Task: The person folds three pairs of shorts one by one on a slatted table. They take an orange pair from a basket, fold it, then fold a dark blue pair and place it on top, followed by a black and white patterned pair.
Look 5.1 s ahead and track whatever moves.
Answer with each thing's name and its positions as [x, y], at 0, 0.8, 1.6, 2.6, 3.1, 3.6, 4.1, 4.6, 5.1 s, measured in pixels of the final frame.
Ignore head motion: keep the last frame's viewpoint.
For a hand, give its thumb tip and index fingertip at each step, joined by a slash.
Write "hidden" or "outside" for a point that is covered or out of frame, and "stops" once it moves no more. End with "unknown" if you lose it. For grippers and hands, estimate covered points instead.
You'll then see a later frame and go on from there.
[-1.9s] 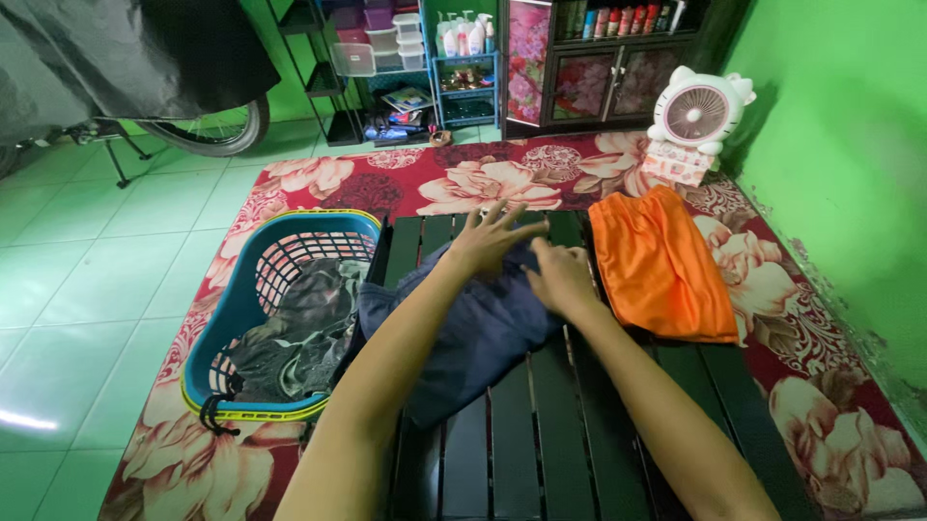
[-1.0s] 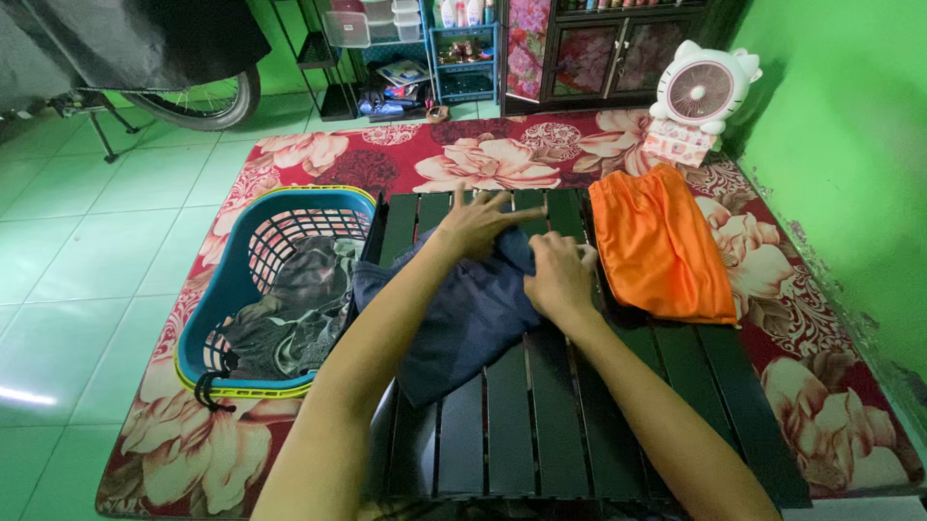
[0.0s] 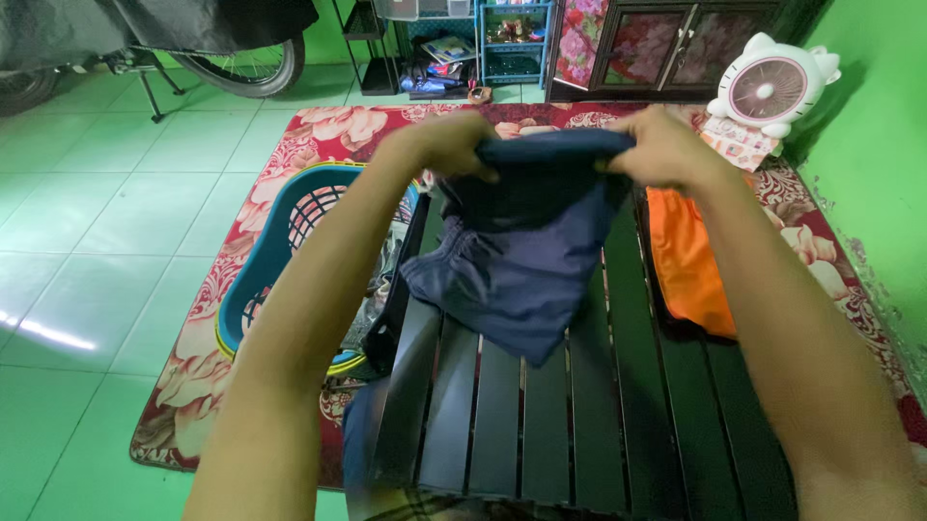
dark blue shorts: [521, 243] [543, 252] [537, 328] [545, 267] [534, 269] [557, 269] [561, 267] [569, 266] [569, 270]
left hand: [489, 181]/[493, 155] [490, 305]/[498, 294] [450, 411]/[466, 374] [487, 216]/[471, 196] [463, 246]/[444, 268] [492, 294]/[468, 269] [502, 301]/[476, 274] [505, 294]/[482, 272] [513, 297]/[490, 276]
right hand: [605, 170]/[596, 155] [619, 341]/[591, 312] [611, 452]/[609, 419] [621, 230]/[618, 234] [568, 225]/[577, 224] [478, 250]/[509, 257] [484, 245]/[508, 252] [507, 232]/[523, 234] [502, 232]/[518, 232]

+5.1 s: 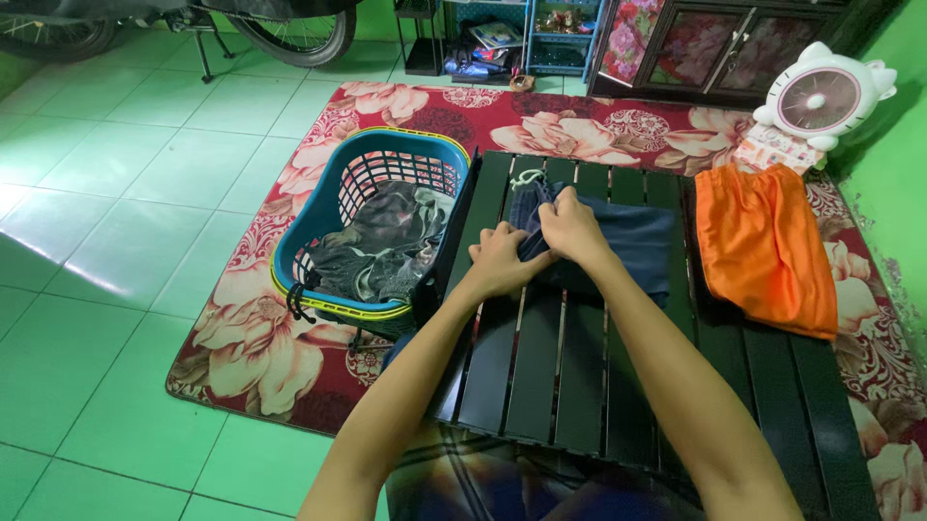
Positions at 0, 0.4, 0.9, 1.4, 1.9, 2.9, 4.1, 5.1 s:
dark blue shorts: [608, 243] [605, 238] [605, 240] [604, 240] [582, 245] [573, 275] stops
left hand: [553, 263]/[529, 245] [537, 239]/[516, 240] [536, 252]/[524, 217] [539, 265]/[511, 228] [532, 242]/[500, 228] [552, 224]/[554, 201] [582, 231]/[562, 189] [579, 241]/[562, 199]
right hand: [545, 202]/[560, 205] [539, 221]/[542, 219] [528, 221]/[523, 199] [533, 208]/[528, 183] [619, 228]/[624, 215] [554, 359]/[581, 307] [592, 247]/[609, 218] [612, 209]/[623, 221]

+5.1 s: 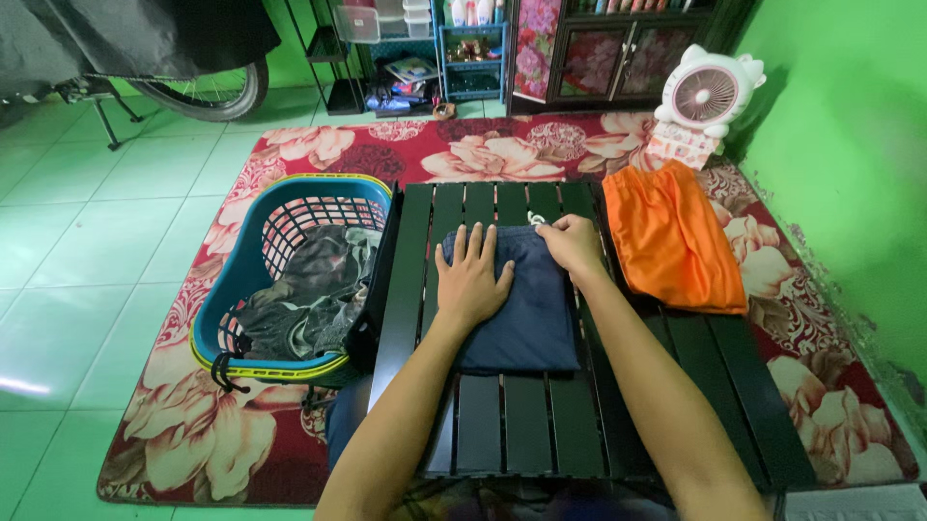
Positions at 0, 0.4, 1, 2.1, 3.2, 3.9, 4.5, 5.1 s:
dark blue shorts: [519, 301] [512, 305] [509, 303] [509, 292] [575, 262] [712, 267] [660, 233] [666, 230]
left hand: [511, 265]/[489, 226] [476, 239]/[446, 219] [476, 249]/[447, 235] [469, 236]/[461, 226] [510, 255]/[540, 265] [684, 317]/[678, 259] [664, 263]/[639, 229] [666, 260]/[639, 232]
right hand: [539, 228]/[552, 238] [535, 230]/[561, 234] [521, 246]/[567, 229] [541, 220]/[531, 215] [624, 175]/[612, 170] [757, 185]/[736, 182] [678, 170]/[670, 168] [685, 167]/[695, 164]

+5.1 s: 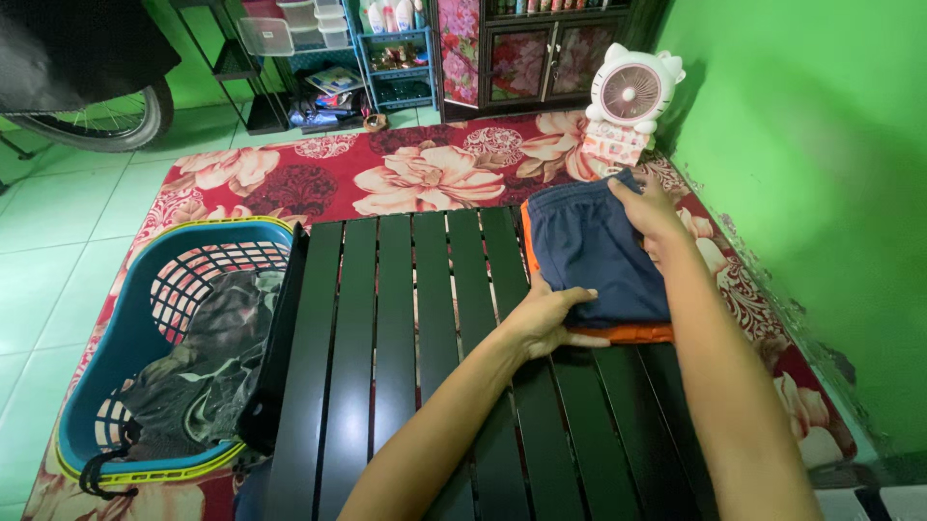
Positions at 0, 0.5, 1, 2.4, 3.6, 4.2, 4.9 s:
left hand: [594, 296]/[567, 261] [592, 296]/[565, 266] [572, 276]/[527, 269] [590, 255]/[567, 197] [555, 344]/[558, 317] [545, 303]/[533, 295] [549, 313]/[542, 308]
right hand: [611, 181]/[623, 175] [645, 262]/[653, 262] [648, 280]/[644, 274] [606, 240]/[645, 196] [576, 336]/[578, 316] [570, 337]/[580, 319] [583, 311]/[584, 285]

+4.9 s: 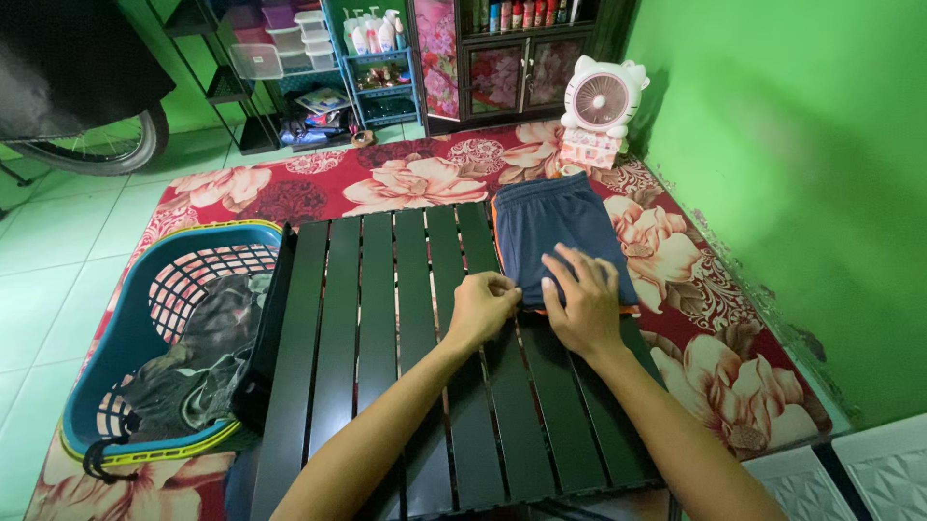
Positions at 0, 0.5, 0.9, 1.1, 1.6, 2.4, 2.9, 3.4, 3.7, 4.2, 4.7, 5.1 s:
left hand: [518, 292]/[513, 290] [558, 286]/[550, 253] [582, 247]/[588, 220] [582, 224]/[587, 200] [584, 245]/[576, 205] [443, 285]/[422, 249] [408, 303]/[390, 270] [405, 307]/[386, 272] [404, 310]/[386, 274] [404, 308]/[390, 275] [199, 355]/[197, 327] [165, 395]/[171, 385]
right hand: [546, 287]/[546, 263] [578, 284]/[574, 263] [567, 284]/[576, 257] [571, 288]/[575, 256] [567, 290]/[573, 258] [562, 281]/[568, 264] [427, 271]/[432, 262] [424, 299]/[435, 269] [426, 302]/[436, 271] [425, 302]/[435, 270] [418, 299]/[413, 267] [237, 351]/[245, 329]

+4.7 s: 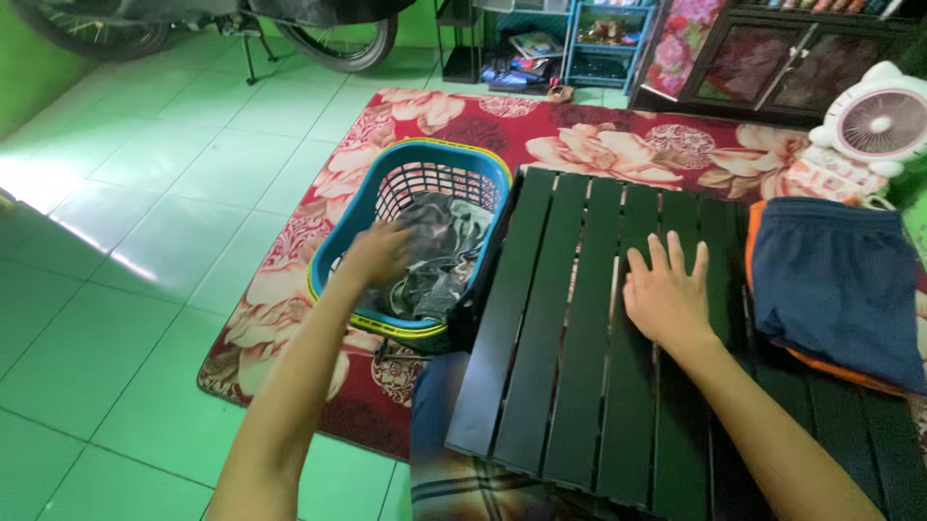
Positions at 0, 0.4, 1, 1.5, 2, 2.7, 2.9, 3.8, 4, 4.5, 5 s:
black and white patterned shorts: [435, 249] [435, 249] [412, 253] [425, 232] [470, 176] [642, 151] [642, 184] [667, 59] [651, 119] [609, 221] [610, 238]
left hand: [408, 256]/[412, 232] [370, 279]/[373, 272] [388, 281]/[378, 271] [393, 239]/[381, 222] [331, 105]/[323, 101] outside [494, 88]/[491, 79] outside/[535, 0] [555, 103]/[544, 90] [513, 232]/[528, 211] [515, 278]/[509, 251]
right hand: [628, 283]/[634, 250] [456, 267]/[465, 251] [419, 287]/[436, 279] [431, 183]/[441, 179] [574, 151]/[589, 114] outside outside/[923, 65] [869, 55]/[862, 38] [802, 123]/[802, 100] [703, 281]/[720, 250] [712, 314]/[716, 305]

